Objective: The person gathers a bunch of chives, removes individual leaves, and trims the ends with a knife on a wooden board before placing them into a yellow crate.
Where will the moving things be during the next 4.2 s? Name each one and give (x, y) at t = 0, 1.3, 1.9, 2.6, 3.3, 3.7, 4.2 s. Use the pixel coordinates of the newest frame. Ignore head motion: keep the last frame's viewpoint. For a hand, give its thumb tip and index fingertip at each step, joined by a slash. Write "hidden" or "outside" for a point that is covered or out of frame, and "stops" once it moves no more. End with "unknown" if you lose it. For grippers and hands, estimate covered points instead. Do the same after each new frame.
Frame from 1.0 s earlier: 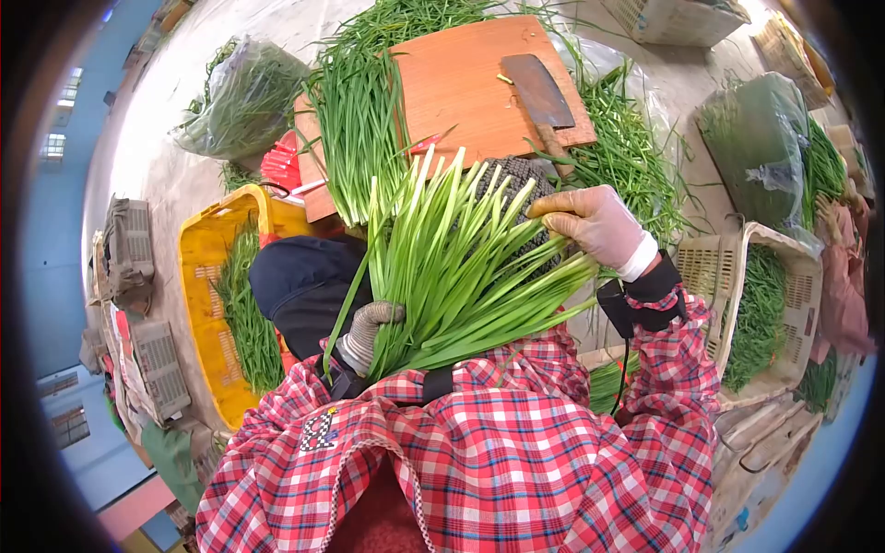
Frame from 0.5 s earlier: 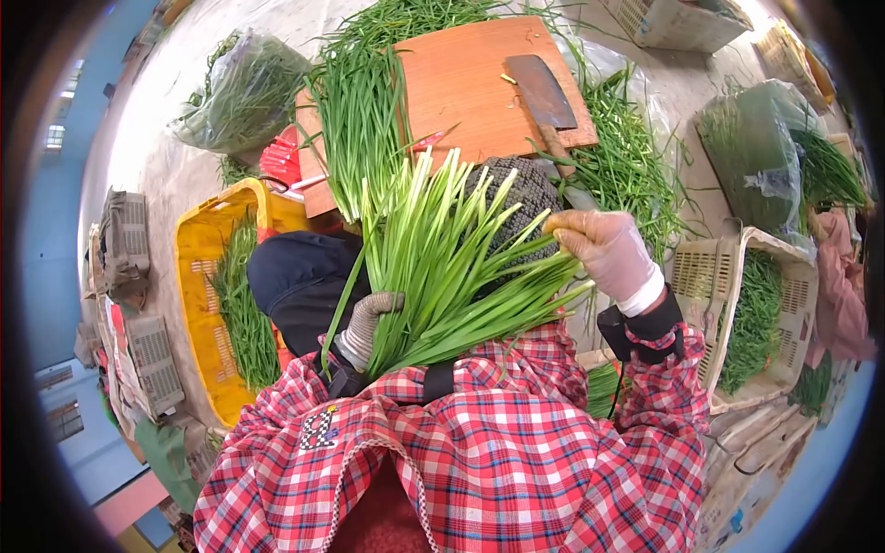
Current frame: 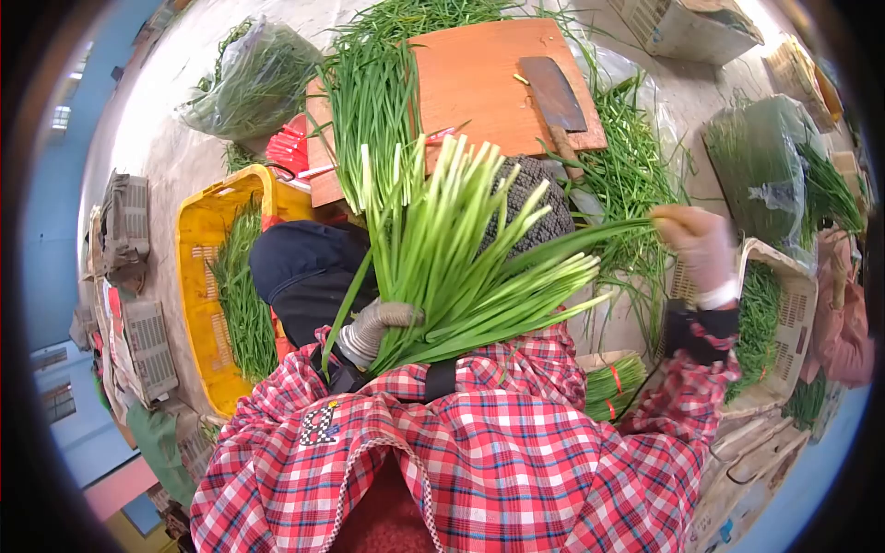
left hand: (403, 319)/(421, 309) (424, 327)/(442, 295) (423, 309)/(439, 280) (436, 321)/(451, 295) (447, 322)/(460, 298) (446, 316)/(454, 290) (442, 310)/(455, 291)
right hand: (663, 223)/(656, 214) (565, 248)/(558, 236) (568, 225)/(561, 219) (605, 170)/(593, 134) (594, 247)/(589, 240) (642, 260)/(638, 249) (509, 266)/(512, 243)

